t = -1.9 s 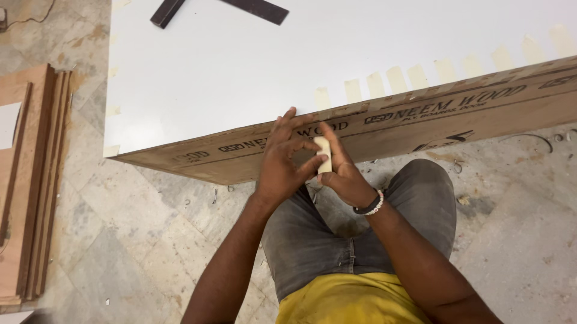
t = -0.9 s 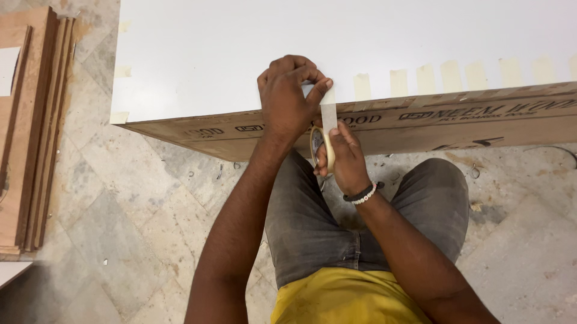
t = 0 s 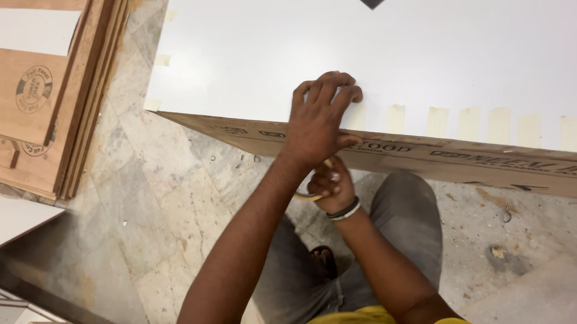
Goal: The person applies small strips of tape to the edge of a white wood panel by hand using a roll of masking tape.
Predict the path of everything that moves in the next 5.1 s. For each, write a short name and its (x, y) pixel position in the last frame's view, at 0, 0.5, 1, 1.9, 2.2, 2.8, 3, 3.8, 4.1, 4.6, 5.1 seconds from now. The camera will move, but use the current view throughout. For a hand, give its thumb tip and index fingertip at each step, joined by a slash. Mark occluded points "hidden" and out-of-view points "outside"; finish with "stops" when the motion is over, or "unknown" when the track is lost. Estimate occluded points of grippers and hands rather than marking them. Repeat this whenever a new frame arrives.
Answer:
roll of cream masking tape: (315, 182) (336, 177) (341, 190) (305, 183) (299, 175) (300, 189) (298, 187) (299, 176) (284, 174) (273, 184) (298, 194)
left hand: (360, 147)/(356, 97) (325, 174)/(313, 115) (308, 173)/(297, 124) (303, 190)/(304, 160) (299, 173)/(295, 165) (298, 137)/(291, 131) (299, 127)/(289, 122) (300, 150)/(286, 139) (297, 148)/(286, 138) (303, 157)/(294, 135) (284, 183)/(287, 146)
right hand: (339, 154)/(331, 154) (328, 192)/(347, 153) (326, 199)/(350, 168) (288, 195)/(319, 148) (287, 186)/(314, 141) (303, 165)/(309, 142) (299, 159)/(300, 143) (307, 148)/(294, 148) (308, 147)/(293, 155) (296, 162)/(284, 164) (282, 201)/(308, 162)

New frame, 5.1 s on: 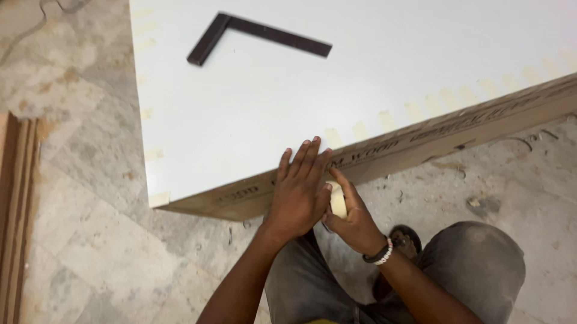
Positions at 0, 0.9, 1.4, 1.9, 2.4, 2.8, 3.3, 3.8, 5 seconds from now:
roll of cream masking tape: (335, 201) (320, 185) (321, 188) (305, 204) (317, 197) (292, 201) (285, 191) (272, 203) (302, 205)
left hand: (329, 188)/(322, 150) (318, 137)/(308, 138) (327, 158)/(322, 132) (322, 153)/(320, 114) (327, 212)/(305, 173) (282, 160)/(275, 160) (277, 138)/(258, 134) (295, 162)/(281, 149) (305, 210)/(292, 181)
right hand: (325, 214)/(331, 169) (327, 164)/(312, 164) (329, 162)/(320, 164) (308, 187)/(302, 186) (307, 213)/(306, 164) (289, 187)/(278, 167) (285, 165)/(273, 168) (289, 177)/(287, 182) (298, 225)/(297, 172)

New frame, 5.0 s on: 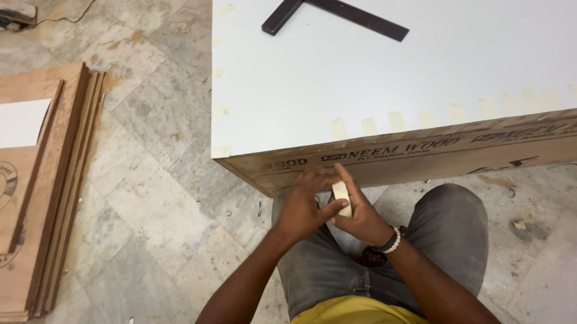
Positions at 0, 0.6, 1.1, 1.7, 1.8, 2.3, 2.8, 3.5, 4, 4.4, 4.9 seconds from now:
roll of cream masking tape: (341, 199) (308, 178) (310, 179) (276, 202) (283, 204) (298, 174) (275, 187) (280, 176) (268, 201) (298, 185) (288, 188)
left hand: (345, 204)/(336, 174) (313, 122)/(305, 122) (320, 147)/(306, 125) (313, 154)/(301, 122) (310, 153)/(301, 119) (304, 180)/(288, 155) (280, 130)/(269, 129) (294, 144)/(282, 126) (288, 154)/(282, 119) (296, 170)/(275, 130) (293, 145)/(283, 142)
right hand: (332, 218)/(340, 166) (312, 158)/(303, 155) (317, 159)/(307, 157) (291, 177)/(283, 180) (293, 183)/(284, 182) (299, 193)/(297, 145) (280, 163)/(275, 157) (289, 155)/(277, 159) (277, 178)/(264, 179) (295, 194)/(294, 155) (288, 172)/(279, 159)

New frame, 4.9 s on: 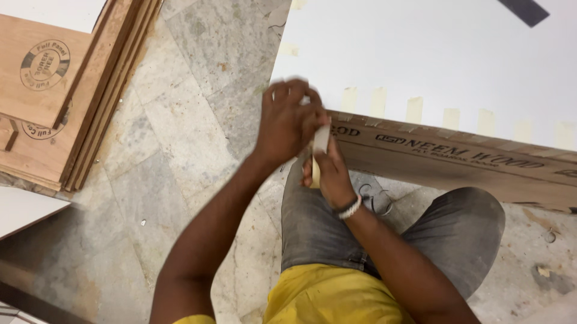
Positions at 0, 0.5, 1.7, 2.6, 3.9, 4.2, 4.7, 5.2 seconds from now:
roll of cream masking tape: (313, 167) (308, 153) (296, 169) (297, 162) outside outside outside (558, 74)
left hand: (328, 123)/(319, 117) (329, 100)/(323, 85) (299, 175)/(286, 149) (319, 124)/(315, 93) (312, 153)/(292, 90) (331, 133)/(308, 71) (327, 102)/(322, 52) (324, 82)/(321, 52)
right hand: (317, 150)/(313, 134) (320, 131)/(304, 133) (291, 186)/(299, 139) (305, 139)/(294, 136) outside outside (559, 165)/outside (536, 91)/outside

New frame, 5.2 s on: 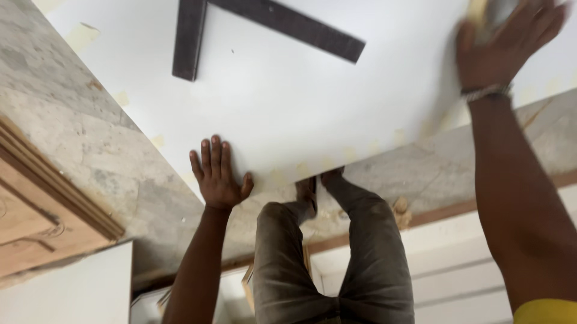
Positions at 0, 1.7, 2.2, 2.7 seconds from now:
left hand: (248, 169)/(224, 141) (290, 28)/outside unknown

